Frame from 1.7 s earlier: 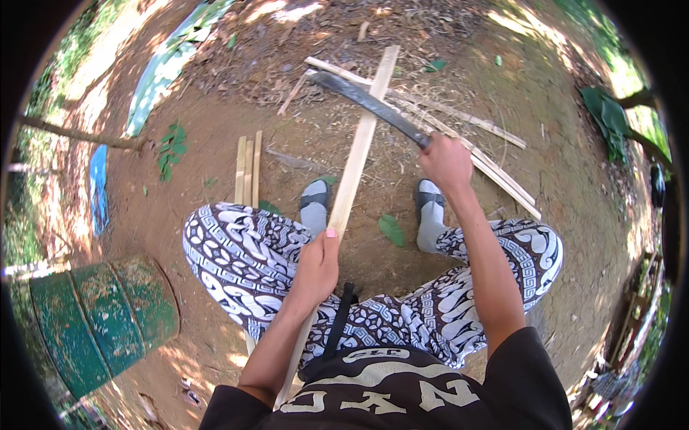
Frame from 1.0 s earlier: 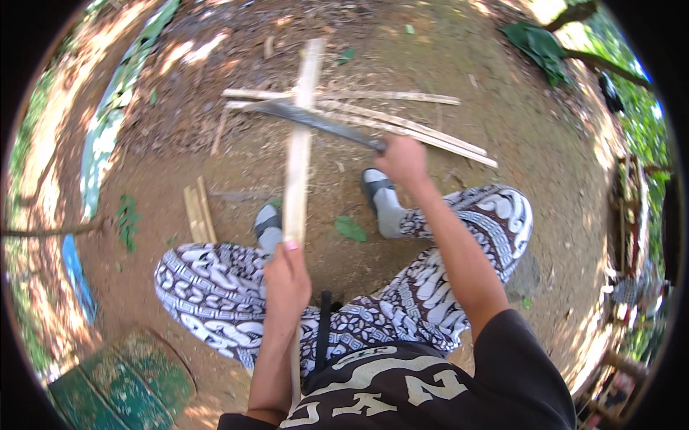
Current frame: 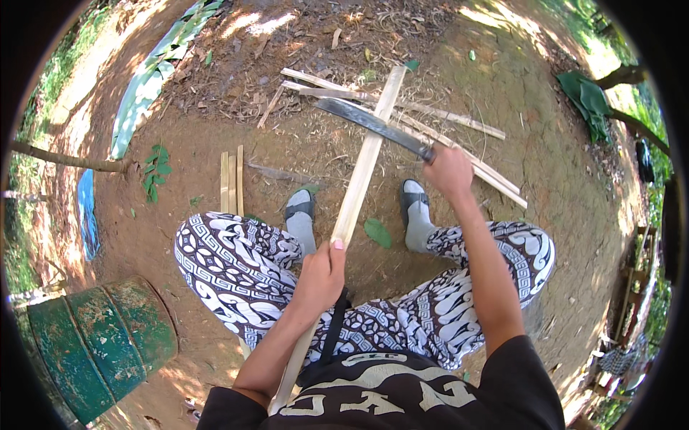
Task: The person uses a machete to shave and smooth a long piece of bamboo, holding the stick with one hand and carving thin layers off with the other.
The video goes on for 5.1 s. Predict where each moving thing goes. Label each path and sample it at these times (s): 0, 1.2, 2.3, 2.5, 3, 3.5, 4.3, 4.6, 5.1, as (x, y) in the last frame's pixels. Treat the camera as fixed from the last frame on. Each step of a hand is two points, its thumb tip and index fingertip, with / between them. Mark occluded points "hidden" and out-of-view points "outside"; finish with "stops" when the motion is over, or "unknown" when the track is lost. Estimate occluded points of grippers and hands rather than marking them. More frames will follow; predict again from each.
machete: (385, 131) (377, 141) (302, 214) (294, 232) (395, 100) (335, 114) (370, 132) stops
long flat bamboo strip: (339, 241) (333, 282) (319, 230) (320, 243) (325, 259) (320, 251) (328, 248) stops
left hand: (335, 242)/(333, 260) (324, 291)/(326, 313) (323, 233)/(335, 237) (323, 234)/(326, 242) (324, 258)/(331, 264) (310, 238)/(330, 246) (77, 381)/(41, 326) unknown
right hand: (424, 164)/(428, 161) (427, 161)/(433, 163) (365, 213)/(373, 205) (358, 227)/(364, 216) (415, 143)/(419, 145) (356, 173)/(367, 185) (345, 181)/(360, 189) stops

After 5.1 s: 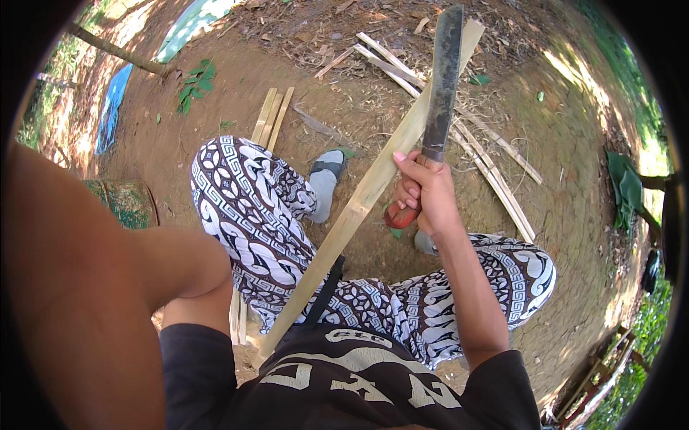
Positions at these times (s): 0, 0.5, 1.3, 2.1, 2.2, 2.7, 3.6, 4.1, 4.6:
machete: (439, 116) (440, 120) (413, 85) (329, 162) (342, 152) (429, 84) (307, 199) (316, 187) (440, 80)
long flat bamboo strip: (358, 209) (360, 210) (359, 193) (348, 190) (346, 187) (341, 183) (342, 180) (335, 203) (338, 204)
right hand: (398, 155)/(410, 167) (401, 155)/(413, 167) (402, 150)/(414, 166) (399, 177)/(404, 169) (407, 168)/(414, 160) (430, 144)/(437, 155) (376, 199)/(379, 187) (377, 190)/(385, 176) (455, 130)/(460, 134)

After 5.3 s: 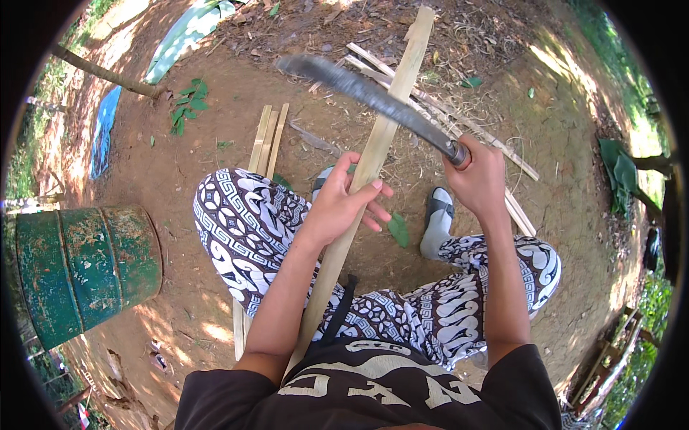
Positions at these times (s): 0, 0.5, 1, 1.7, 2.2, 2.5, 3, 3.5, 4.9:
machete: (390, 107) (382, 110) (385, 58) (377, 102) (374, 61) (372, 44) (347, 68) (358, 99) (393, 72)
long flat bamboo strip: (356, 199) (374, 186) (410, 153) (395, 120) (408, 120) (367, 104) (387, 131) (384, 161) (371, 161)
left hand: (382, 179)/(376, 169) (370, 162)/(397, 160) (427, 152)/(420, 152) (418, 119)/(402, 117) (407, 111)/(416, 137) (367, 85)/(382, 107) (390, 98)/(404, 123) (394, 141)/(403, 150) (388, 135)/(390, 144)
right hand: (449, 152)/(461, 157) (450, 146)/(459, 151) (442, 134)/(450, 146) (441, 138)/(452, 140) (427, 114)/(449, 128) (425, 94)/(448, 107) (416, 101)/(428, 104) (423, 129)/(437, 133) (448, 102)/(452, 100)

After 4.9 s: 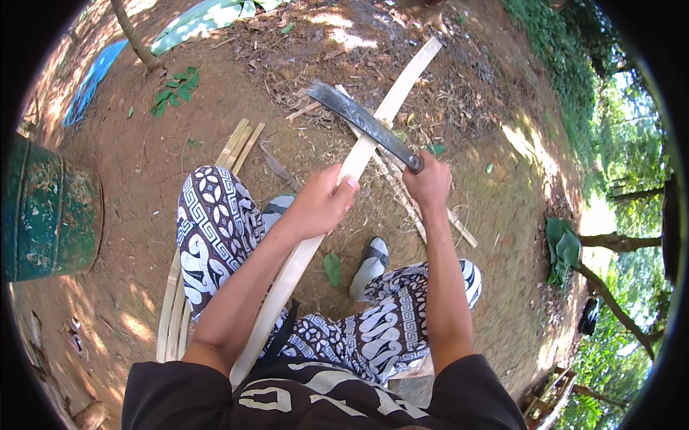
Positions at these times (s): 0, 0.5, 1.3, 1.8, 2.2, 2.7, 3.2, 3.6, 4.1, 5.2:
machete: (372, 129) (376, 150) (392, 140) (368, 141) (362, 168) (405, 147) (380, 185) (421, 170) (392, 171) (385, 148)
long flat bamboo strip: (333, 201) (336, 212) (336, 214) (322, 211) (328, 213) (334, 228) (326, 227) (328, 246) (304, 270) (304, 271)
left hand: (353, 183)/(352, 191) (357, 192)/(354, 208) (359, 196)/(356, 213) (343, 193)/(340, 210) (345, 201)/(342, 217) (354, 216)/(351, 232) (344, 221)/(341, 236) (351, 235)/(346, 252) (327, 257)/(323, 273) (316, 249)/(326, 266)
right hand: (410, 167)/(415, 166) (417, 177)/(419, 176) (432, 169)/(437, 171) (411, 180)/(414, 180) (408, 187)/(413, 184) (436, 182)/(439, 183) (425, 186)/(428, 188) (439, 193)/(442, 193) (423, 201)/(428, 203) (416, 195)/(419, 199)

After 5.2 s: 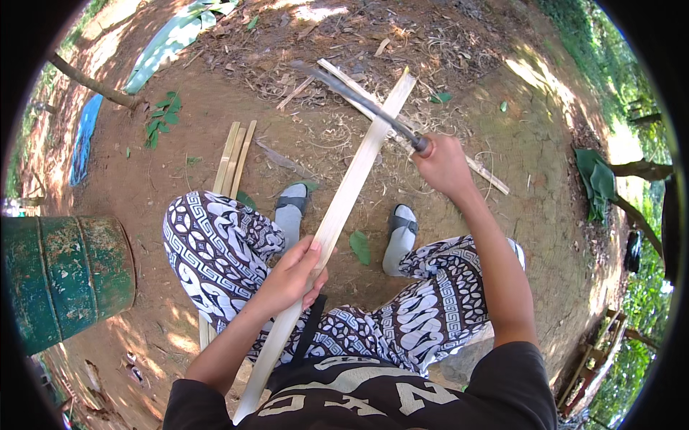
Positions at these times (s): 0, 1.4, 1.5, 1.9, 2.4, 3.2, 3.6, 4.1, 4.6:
machete: (372, 109) (304, 194) (332, 155) (342, 159) (326, 150) (365, 137) (402, 107) (469, 113) (367, 78)
long flat bamboo strip: (311, 267) (321, 231) (317, 232) (321, 233) (312, 235) (310, 252) (317, 253) (307, 253) (298, 239)
left hand: (317, 241)/(336, 255) (316, 202)/(340, 232) (316, 198)/(340, 228) (321, 202)/(342, 233) (313, 204)/(333, 234) (312, 222)/(328, 253) (318, 225)/(334, 258) (310, 223)/(329, 254) (296, 205)/(323, 222)
right hand: (422, 152)/(427, 155) (369, 185)/(374, 180) (395, 160)/(400, 156) (400, 160)/(405, 159) (386, 179)/(391, 177) (421, 157)/(423, 151) (446, 141)/(450, 144) (457, 142)/(456, 147) (394, 143)/(401, 151)

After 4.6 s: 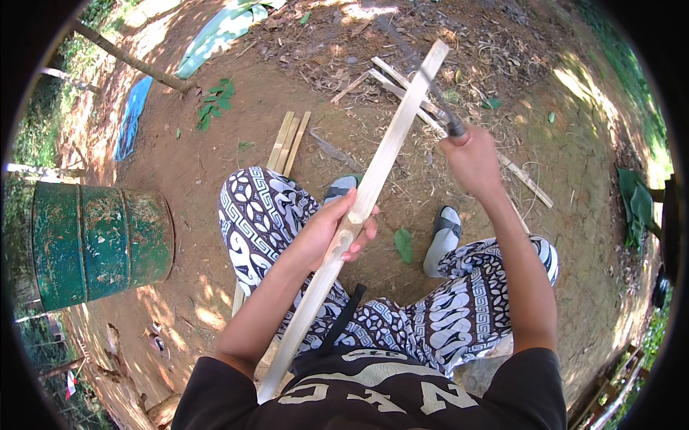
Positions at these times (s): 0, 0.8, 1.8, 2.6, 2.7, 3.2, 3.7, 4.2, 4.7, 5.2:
machete: (425, 77) (324, 191) (494, 97) (468, 59) (453, 48) (378, 87) (357, 93) (344, 108) (346, 118) (381, 99)
long flat bamboo strip: (351, 224) (353, 209) (347, 215) (223, 172) (228, 176) (274, 217) (282, 222) (289, 226) (284, 230) (280, 233)
left hand: (353, 191)/(376, 210) (370, 202)/(375, 195) (368, 205)/(374, 200) (232, 166)/(224, 148) (238, 173)/(227, 156) (296, 189)/(281, 179) (301, 195)/(286, 187) (307, 198)/(295, 196) (300, 199)/(288, 197) (302, 199)/(286, 195)
right hand: (448, 142)/(454, 151) (389, 201)/(397, 189) (491, 124)/(492, 127) (486, 112)/(497, 125) (481, 112)/(494, 127) (424, 131)/(440, 138) (406, 134)/(421, 139) (392, 140)/(407, 141) (400, 141)/(427, 142) (431, 141)/(454, 148)

